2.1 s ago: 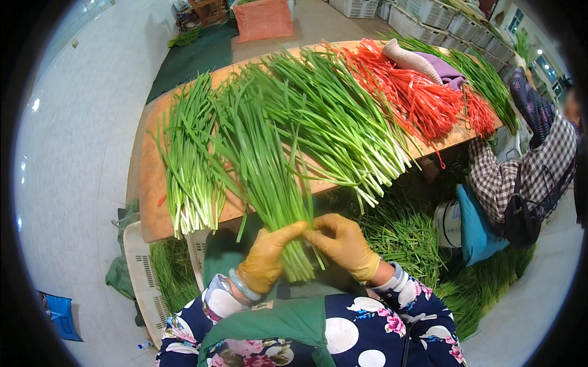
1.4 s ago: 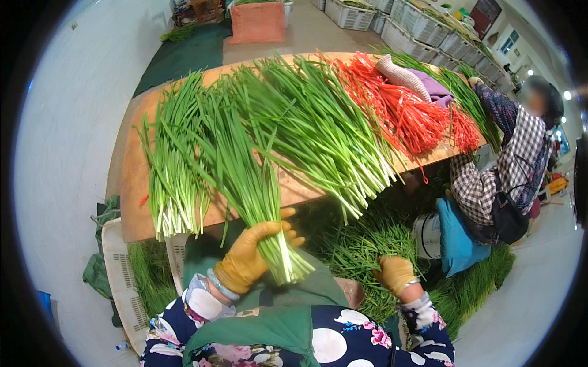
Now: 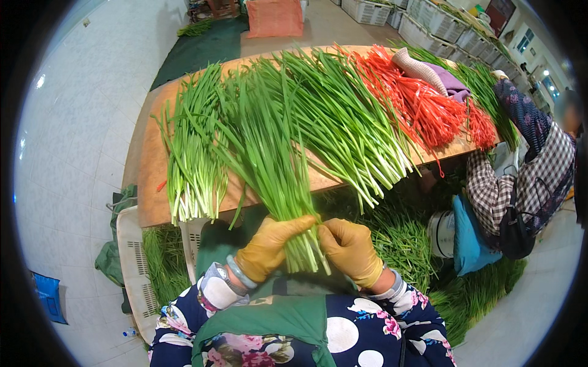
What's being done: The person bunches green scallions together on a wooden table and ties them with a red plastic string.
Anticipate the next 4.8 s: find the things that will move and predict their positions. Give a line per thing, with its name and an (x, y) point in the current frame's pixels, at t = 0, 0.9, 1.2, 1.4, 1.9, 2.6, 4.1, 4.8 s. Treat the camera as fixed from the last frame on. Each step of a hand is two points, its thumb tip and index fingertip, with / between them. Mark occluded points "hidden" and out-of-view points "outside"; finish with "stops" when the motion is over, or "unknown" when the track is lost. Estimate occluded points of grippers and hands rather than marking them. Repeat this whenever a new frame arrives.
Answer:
bunch of green scallions: (274, 170) (233, 164) (259, 166) (262, 168) (261, 168) (254, 164) (276, 164) (258, 168)
left hand: (306, 218)/(314, 213) (263, 202)/(280, 172) (299, 212)/(306, 203) (299, 214)/(313, 206) (298, 211)/(305, 206) (294, 211)/(298, 203) (312, 221)/(311, 209) (300, 221)/(301, 211)
right hand: (319, 229)/(326, 235) (355, 184)/(369, 188) (339, 229)/(342, 214) (327, 247)/(327, 229) (326, 248)/(325, 244) (339, 221)/(344, 218) (321, 267)/(328, 260) (346, 229)/(357, 234)

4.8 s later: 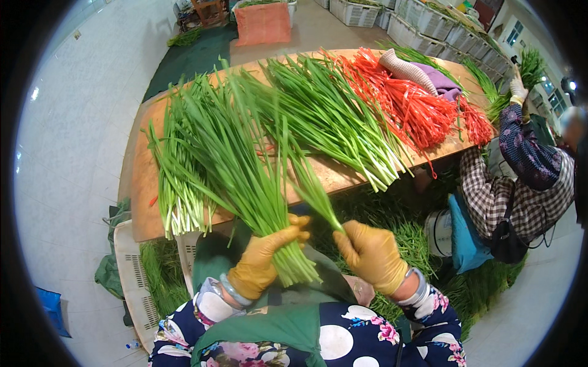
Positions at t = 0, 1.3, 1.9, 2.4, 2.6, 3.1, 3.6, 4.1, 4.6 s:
bunch of green scallions: (248, 179) (263, 181) (267, 180) (264, 182) (264, 184) (262, 185) (263, 181) (260, 189) (232, 166)
left hand: (292, 230)/(293, 220) (299, 223)/(304, 213) (298, 222)/(303, 214) (296, 222)/(300, 216) (298, 223)/(303, 216) (300, 223)/(304, 218) (300, 220)/(304, 214) (289, 232)/(301, 217) (260, 240)/(279, 217)
right hand: (338, 236)/(350, 240) (377, 275)/(378, 277) (329, 281)/(332, 281) (318, 259)/(321, 249) (321, 255)/(321, 249) (320, 254)/(322, 250) (367, 242)/(376, 233) (314, 256)/(316, 255) (326, 179)/(321, 167)

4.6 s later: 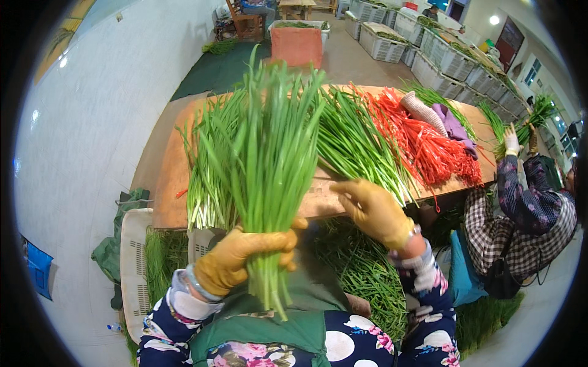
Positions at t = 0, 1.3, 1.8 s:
bunch of green scallions: (271, 174) (378, 77) (373, 81)
left hand: (287, 238)/(301, 225) (329, 204)/(335, 187) (332, 195)/(336, 192)
right hand: (344, 200)/(340, 189) (298, 169)/(303, 127) (322, 149)/(323, 120)

